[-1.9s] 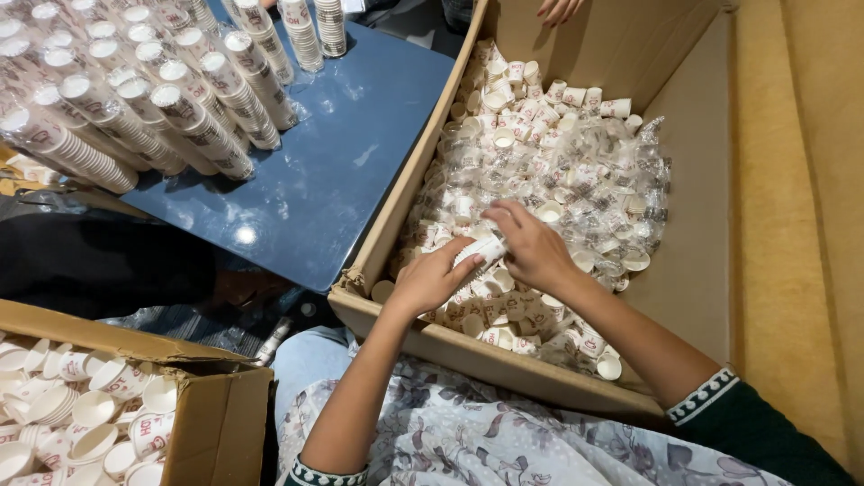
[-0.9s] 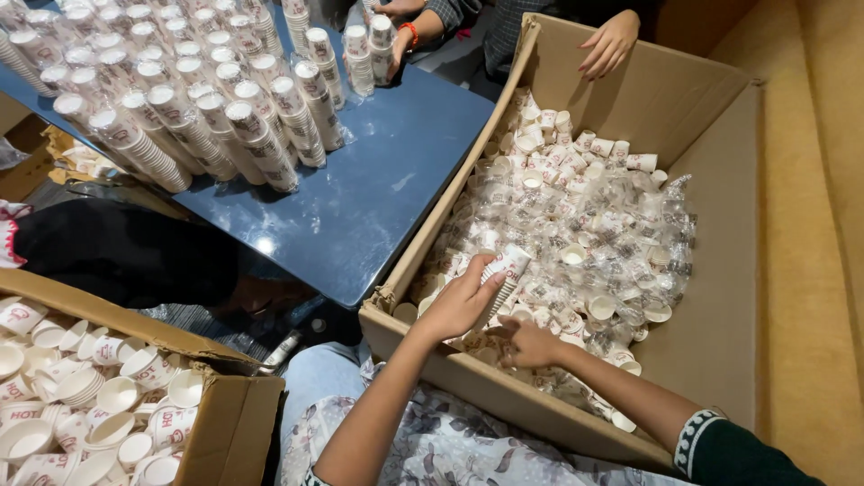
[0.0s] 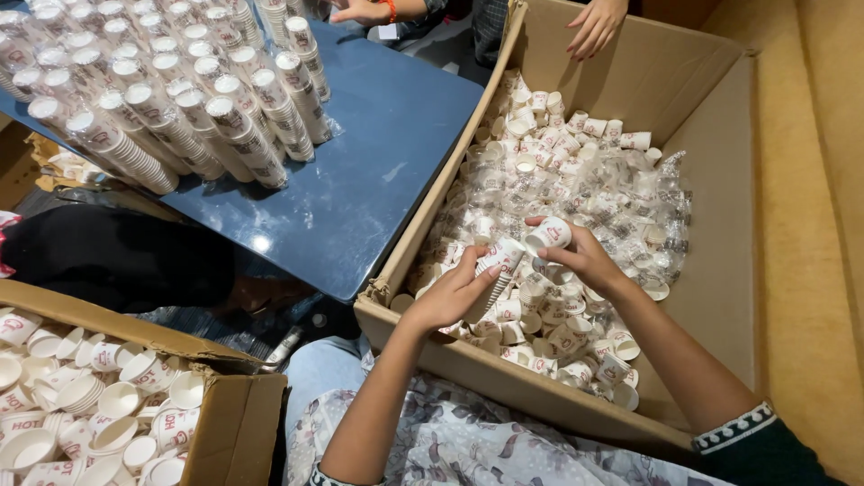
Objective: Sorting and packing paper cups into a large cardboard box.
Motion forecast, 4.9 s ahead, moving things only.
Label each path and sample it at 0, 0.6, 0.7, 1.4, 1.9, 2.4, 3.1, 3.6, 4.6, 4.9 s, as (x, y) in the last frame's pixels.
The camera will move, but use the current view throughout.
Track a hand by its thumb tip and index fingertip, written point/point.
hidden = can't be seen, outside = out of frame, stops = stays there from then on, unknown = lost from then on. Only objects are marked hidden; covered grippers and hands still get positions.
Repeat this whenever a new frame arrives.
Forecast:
tall stack of paper cups: (491, 277) (489, 279) (490, 282) (515, 288) (512, 299) (497, 270) (497, 279) (498, 278) (494, 259) (487, 262)
left hand: (494, 270)/(486, 254) (495, 270)/(491, 255) (495, 270)/(495, 257) (512, 295)/(507, 277) (519, 307)/(516, 283) (508, 275)/(498, 249) (509, 282)/(502, 259) (508, 283)/(501, 257) (500, 268)/(492, 244) (495, 266)/(487, 233)
right hand: (537, 257)/(532, 229) (557, 225)/(517, 232) (551, 231)/(508, 240) (547, 219)/(508, 228) (537, 225)/(523, 235) (501, 297)/(504, 291) (505, 360)/(494, 339) (510, 267)/(504, 265) (515, 254)/(523, 215) (504, 265)/(500, 223)

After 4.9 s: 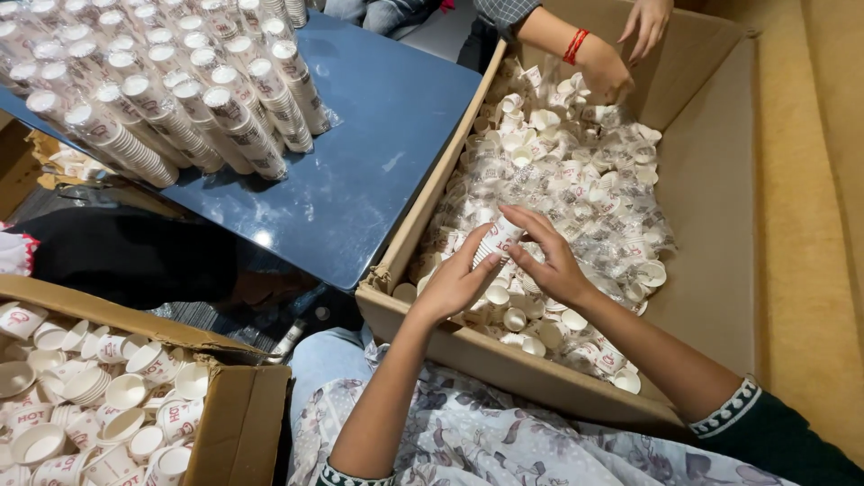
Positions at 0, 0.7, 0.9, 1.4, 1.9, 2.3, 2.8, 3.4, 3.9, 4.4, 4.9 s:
tall stack of paper cups: (489, 251) (489, 253) (491, 254) (493, 252) (499, 259) (494, 242) (493, 238) (302, 191) (338, 213) stops
clear printed plastic sleeve: hidden hidden hidden hidden hidden hidden hidden (584, 224) (560, 173) (575, 170) (494, 228)
short stack of paper cups: hidden hidden hidden hidden (549, 196) (510, 216) (507, 213) hidden hidden hidden hidden
left hand: (497, 255)/(489, 221) (497, 258)/(490, 229) (499, 258)/(492, 230) (500, 256)/(494, 229) (507, 262)/(503, 234) (496, 249)/(486, 214) (491, 246)/(483, 202) (316, 203)/(277, 181) (334, 226)/(286, 204) (510, 265)/(503, 256) (465, 240)/(471, 229)
right hand: (506, 253)/(502, 211) (511, 343)/(508, 325) (508, 329)/(511, 308) (503, 316)/(497, 280) (558, 201)/(564, 176) (525, 225)/(524, 195) (537, 212)/(542, 172) (582, 261)/(571, 251) (568, 196)/(584, 164) (556, 206)/(576, 190) (562, 216)/(537, 226)

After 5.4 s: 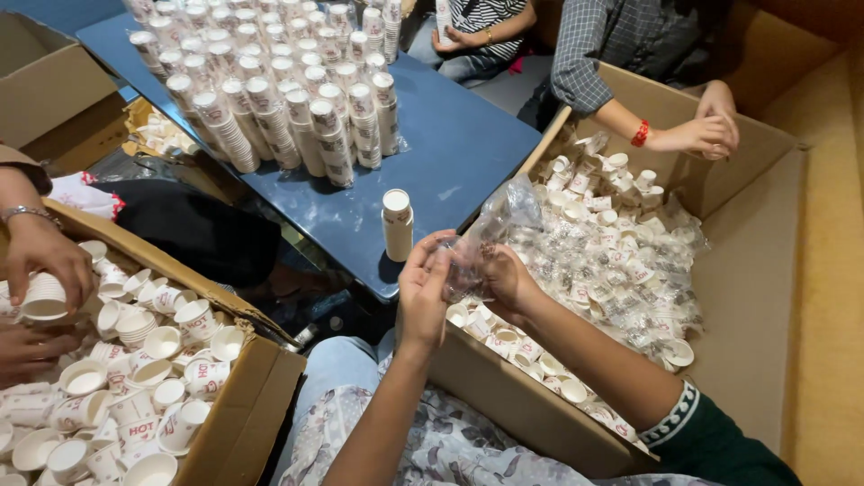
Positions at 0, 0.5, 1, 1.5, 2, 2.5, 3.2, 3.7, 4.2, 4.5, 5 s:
tall stack of paper cups: (397, 227) (397, 227) (397, 227) (397, 227) (361, 207) (386, 194) (609, 259) (624, 256) (602, 335) (612, 343) (653, 344)
clear printed plastic sleeve: (489, 236) (402, 272) (356, 223) (384, 199) (357, 200) (387, 195) (611, 260) (624, 258) (600, 339) (611, 347) (653, 347)
left hand: (441, 252)/(450, 237) (387, 233)/(394, 231) (377, 231)/(368, 225) (364, 205)/(361, 218) (366, 235)/(363, 246) (382, 227)/(379, 226) (572, 221)/(558, 230) (604, 221)/(589, 228) (604, 237)/(579, 239) (606, 248)/(576, 244) (571, 208)/(550, 223)
right hand: (469, 254)/(455, 251) (425, 248)/(417, 256) (414, 191)/(415, 198) (404, 197)/(408, 199) (384, 215)/(399, 220) (419, 191)/(412, 201) (627, 249)/(605, 242) (649, 240)/(632, 231) (635, 239)/(619, 264) (627, 247)/(608, 268) (632, 240)/(617, 258)

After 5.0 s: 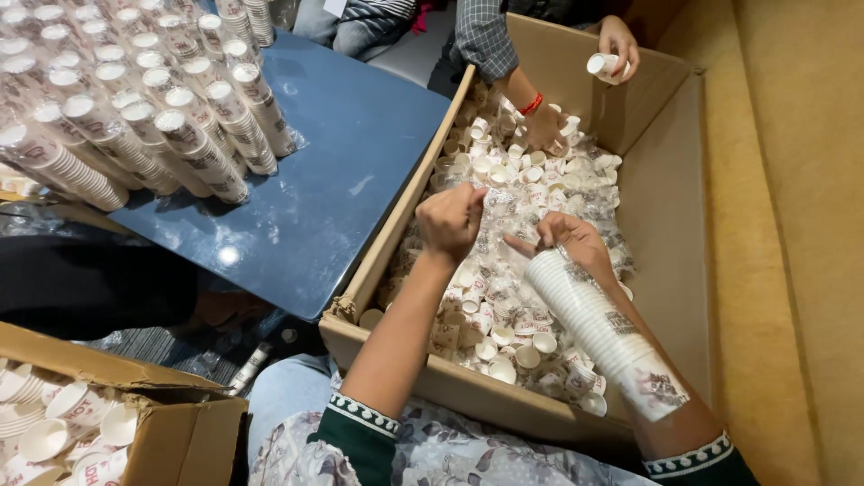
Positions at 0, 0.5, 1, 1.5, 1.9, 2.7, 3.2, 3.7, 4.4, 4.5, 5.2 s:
tall stack of paper cups: (603, 331) (533, 288) (535, 295) (534, 307) (523, 316) (492, 272) (486, 271) (546, 289) (562, 315) (561, 317) (573, 295)
clear printed plastic sleeve: (603, 331) (533, 288) (535, 294) (535, 307) (523, 316) (492, 272) (487, 271) (546, 289) (563, 315) (561, 317) (574, 295)
left hand: (492, 195)/(475, 212) (537, 215)/(541, 226) (545, 221)/(556, 226) (540, 225)/(558, 241) (545, 231)/(560, 256) (482, 193)/(504, 209) (494, 198)/(514, 217) (520, 209)/(528, 206) (533, 232)/(538, 240) (534, 235)/(541, 245) (525, 221)/(542, 226)
right hand: (563, 217)/(552, 238) (605, 209)/(584, 223) (605, 219)/(583, 232) (586, 218)/(571, 233) (603, 204)/(583, 233) (534, 227)/(527, 214) (546, 225)/(525, 227) (574, 214)/(548, 221) (565, 224)/(552, 246) (561, 226)/(552, 250) (569, 214)/(548, 238)

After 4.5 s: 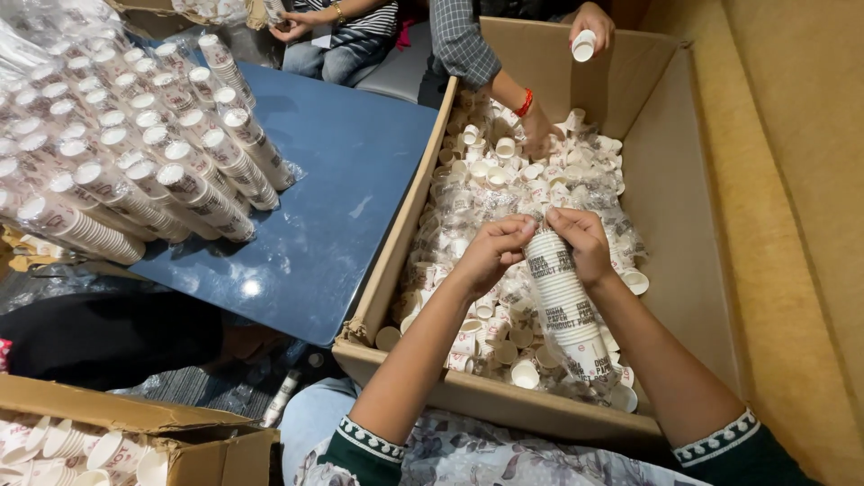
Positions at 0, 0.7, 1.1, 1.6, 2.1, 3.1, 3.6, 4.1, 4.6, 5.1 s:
tall stack of paper cups: (567, 304) (578, 279) (524, 228) (415, 203) (270, 252) (244, 213) stops
clear printed plastic sleeve: (567, 304) (578, 279) (524, 228) (415, 203) (270, 252) (244, 213) stops
left hand: (529, 226)/(538, 235) (517, 213)/(536, 216) (552, 249)/(530, 185) (458, 200)/(436, 173) (304, 258)/(264, 264) (317, 228)/(262, 238) (473, 229)/(455, 206) (462, 268)/(452, 254) (478, 272)/(461, 254) (479, 272)/(464, 258)
right hand: (554, 213)/(550, 238) (562, 199)/(545, 226) (568, 198)/(535, 208) (560, 198)/(543, 208) (559, 208)/(550, 213) (549, 220)/(544, 219) (554, 219)/(553, 215) (519, 319)/(515, 300) (607, 244)/(601, 232) (538, 264)/(543, 246)

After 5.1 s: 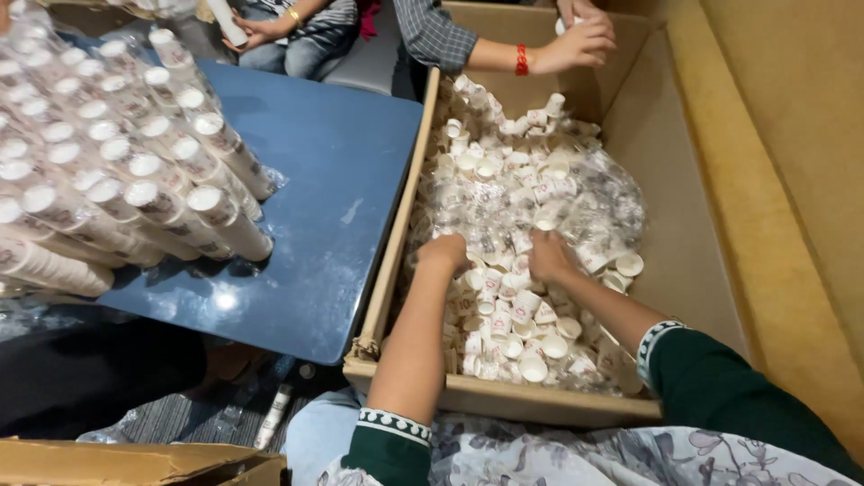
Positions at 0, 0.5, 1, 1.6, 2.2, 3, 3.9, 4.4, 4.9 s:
short stack of paper cups: hidden hidden hidden hidden hidden hidden (499, 297) (516, 230) (487, 212)
left hand: (473, 267)/(456, 254) (472, 266)/(454, 253) (473, 259)/(453, 234) (458, 265)/(458, 251) (471, 267)/(474, 268) (472, 239)/(460, 230) (482, 229)/(471, 224) (500, 223)/(502, 228) (490, 215)/(480, 203)
right hand: (529, 254)/(532, 236) (516, 226)/(521, 226) (508, 248)/(512, 251) (500, 337)/(485, 328) (518, 315)/(505, 308) (516, 326)/(493, 288) (503, 291)/(497, 276) (522, 237)/(525, 216) (491, 326)/(492, 292)

